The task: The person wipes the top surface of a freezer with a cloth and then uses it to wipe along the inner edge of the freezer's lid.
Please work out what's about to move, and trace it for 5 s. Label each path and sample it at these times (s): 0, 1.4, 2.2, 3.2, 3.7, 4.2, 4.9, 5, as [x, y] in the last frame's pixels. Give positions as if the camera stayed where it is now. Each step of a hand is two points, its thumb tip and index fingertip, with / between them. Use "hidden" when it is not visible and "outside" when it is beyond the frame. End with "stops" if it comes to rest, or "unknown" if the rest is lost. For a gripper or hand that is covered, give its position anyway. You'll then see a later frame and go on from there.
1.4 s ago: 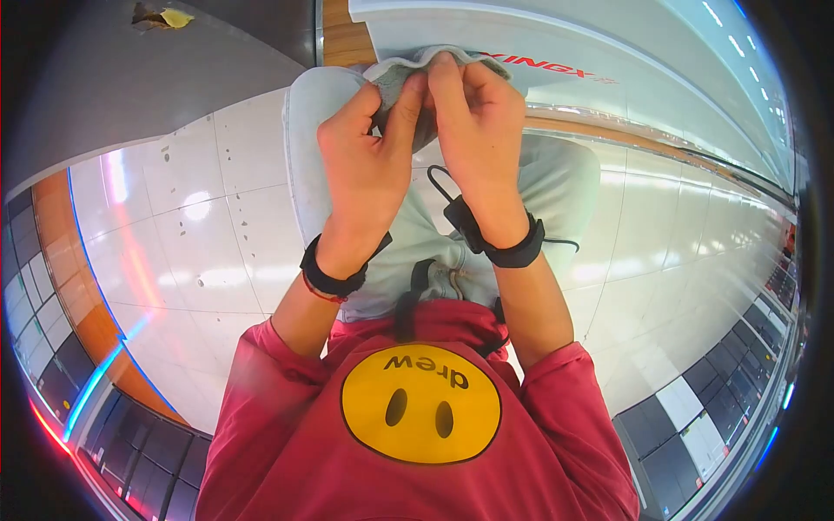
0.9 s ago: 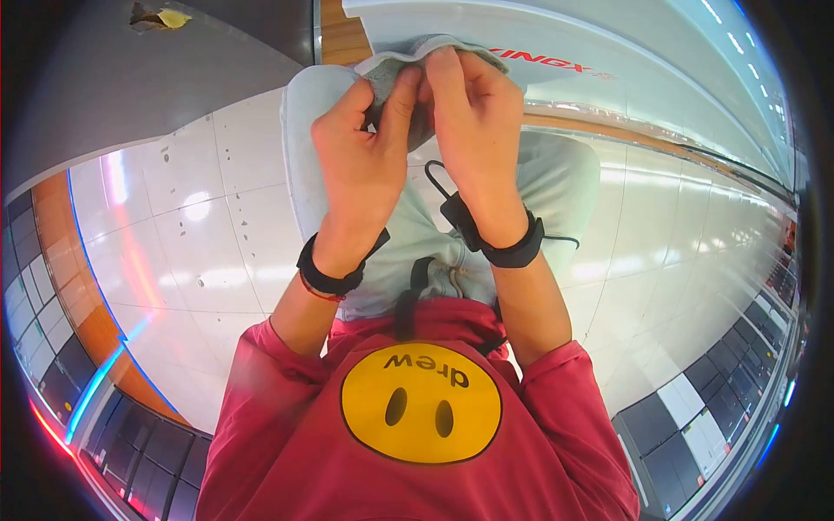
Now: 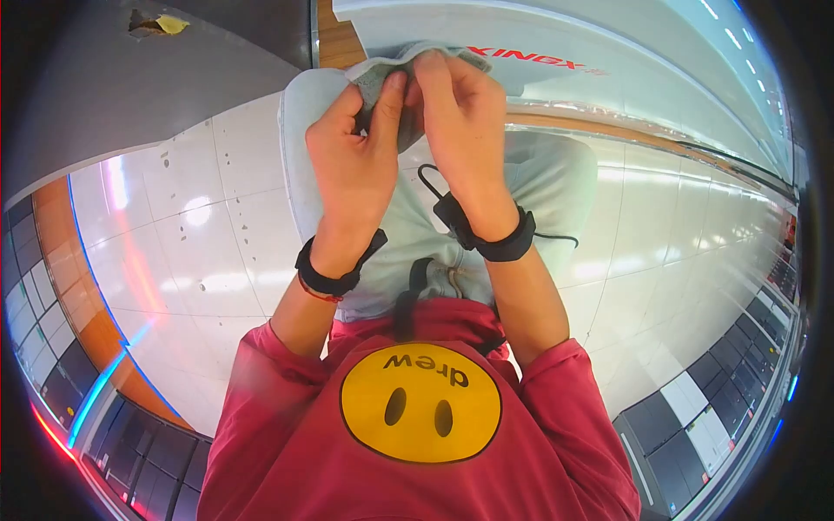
left hand: [397, 83]/[393, 92] [387, 82]/[384, 89] [390, 85]/[385, 102] [391, 92]/[389, 104] [384, 80]/[380, 95] stops

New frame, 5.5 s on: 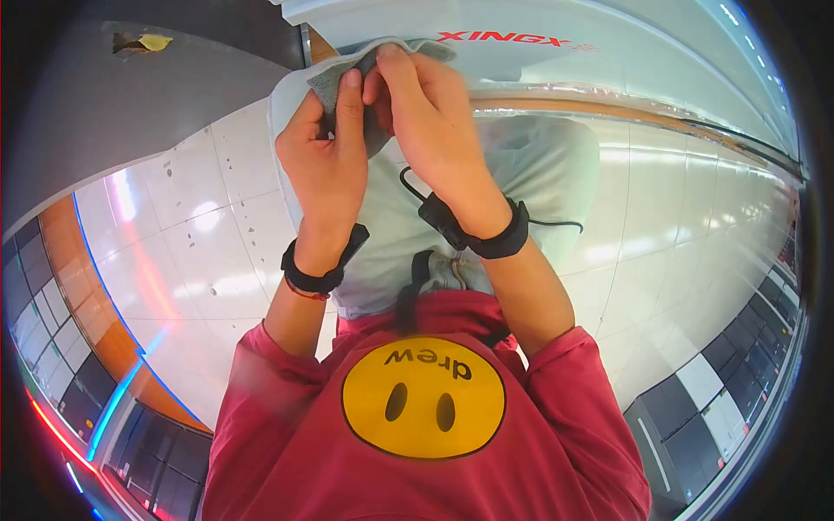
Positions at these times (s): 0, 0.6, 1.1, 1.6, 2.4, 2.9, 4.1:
gray cleaning cloth: [367, 76] [391, 69] [393, 61] [398, 72] [385, 72] stops
left hand: [354, 83]/[356, 88] [378, 78]/[381, 84] [383, 66]/[384, 93] [390, 75]/[382, 109] [373, 82]/[378, 93] [371, 70]/[378, 77] [369, 66]/[375, 77]
right hand: [390, 48]/[375, 101] [412, 43]/[400, 88] [411, 35]/[405, 82] [408, 48]/[414, 84] [408, 42]/[398, 89] [409, 35]/[396, 89] [418, 30]/[400, 89]

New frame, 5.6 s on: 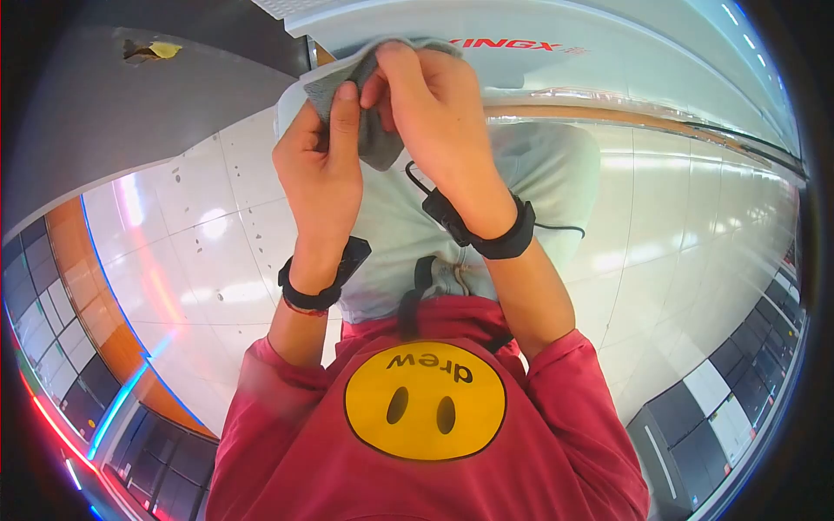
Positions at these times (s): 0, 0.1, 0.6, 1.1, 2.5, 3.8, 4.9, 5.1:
gray cleaning cloth: [367, 89] [359, 79] [354, 75] [354, 76] [431, 75] [448, 81] stops
left hand: [350, 89]/[359, 89] [345, 89]/[354, 89] [338, 77]/[347, 76] [333, 85]/[344, 85] [413, 77]/[415, 92] [432, 99]/[432, 97] [418, 91]/[420, 90] [422, 95]/[423, 94]
right hand: [383, 55]/[373, 100] [376, 51]/[368, 99] [378, 46]/[363, 94] [372, 59]/[368, 92] [447, 39]/[454, 77] [489, 38]/[459, 79] [487, 40]/[454, 86] [488, 42]/[455, 87]

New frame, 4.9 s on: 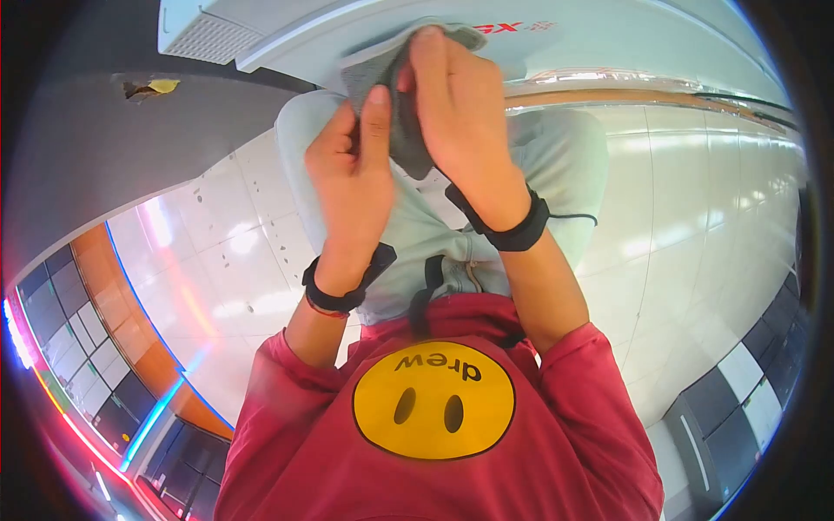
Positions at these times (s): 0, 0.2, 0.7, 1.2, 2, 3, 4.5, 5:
gray cleaning cloth: [397, 86] [403, 85] [385, 81] [373, 87] [432, 53] [393, 63] [417, 64] [415, 62]
left hand: [379, 95]/[388, 93] [384, 98]/[392, 96] [366, 101]/[380, 101] [348, 79]/[369, 100] [404, 31]/[419, 56] [368, 48]/[370, 86] [401, 54]/[386, 105] [394, 49]/[382, 100]
right hand: [430, 32]/[414, 83] [432, 35]/[416, 84] [394, 49]/[397, 71] [387, 52]/[390, 92] [458, 5]/[446, 54] [407, 35]/[407, 77] [422, 49]/[439, 88] [421, 46]/[440, 87]

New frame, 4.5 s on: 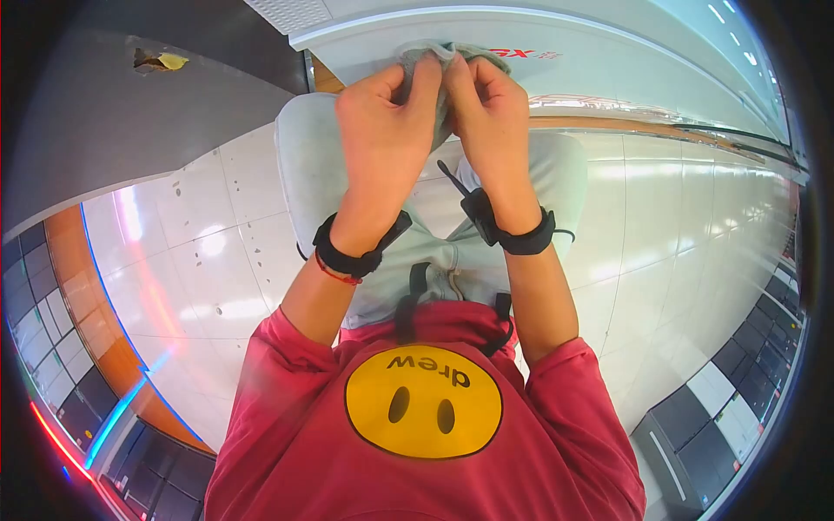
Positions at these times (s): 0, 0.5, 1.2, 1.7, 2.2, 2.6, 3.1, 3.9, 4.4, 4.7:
gray cleaning cloth: [442, 76] [443, 72] [427, 75] [430, 78] [420, 88] [391, 89] [378, 80] [460, 88] [381, 189] [429, 274]
left hand: [431, 64]/[409, 107] [430, 58]/[409, 102] [414, 59]/[399, 102] [419, 61]/[396, 106] [411, 70]/[399, 98] [372, 65]/[360, 109] [357, 54]/[350, 90] [420, 38]/[417, 70] [362, 192]/[370, 213] [411, 291]/[404, 292]
right hand: [447, 62]/[455, 100] [451, 60]/[459, 98] [430, 54]/[443, 90] [432, 59]/[441, 90] [426, 70]/[430, 100] [400, 63]/[404, 98] [388, 43]/[392, 86] [487, 40]/[480, 78] [376, 180]/[392, 199] [425, 277]/[430, 284]

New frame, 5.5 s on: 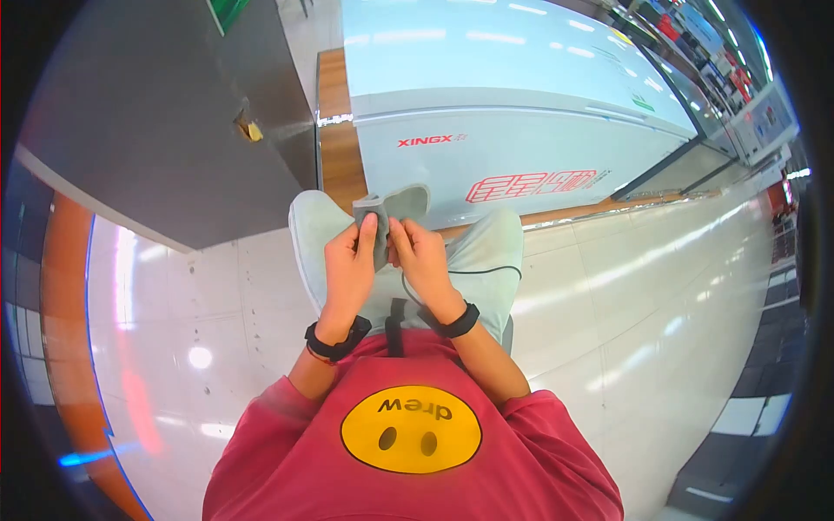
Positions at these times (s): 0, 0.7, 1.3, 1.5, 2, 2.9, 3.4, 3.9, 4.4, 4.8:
gray cleaning cloth: [388, 212] [341, 196] [332, 167] [330, 126] [353, 105] [341, 86] stops
left hand: [371, 219]/[382, 235] [330, 201]/[339, 207] [317, 163]/[321, 170] [326, 117]/[328, 124] [352, 90]/[349, 89] [337, 73]/[338, 83] [350, 83]/[345, 96] stops
right hand: [391, 222]/[392, 246] [352, 203]/[355, 223] [339, 182]/[339, 199] [335, 156]/[328, 162] [344, 181]/[338, 172] [357, 85]/[328, 105] [355, 92]/[335, 110] stops

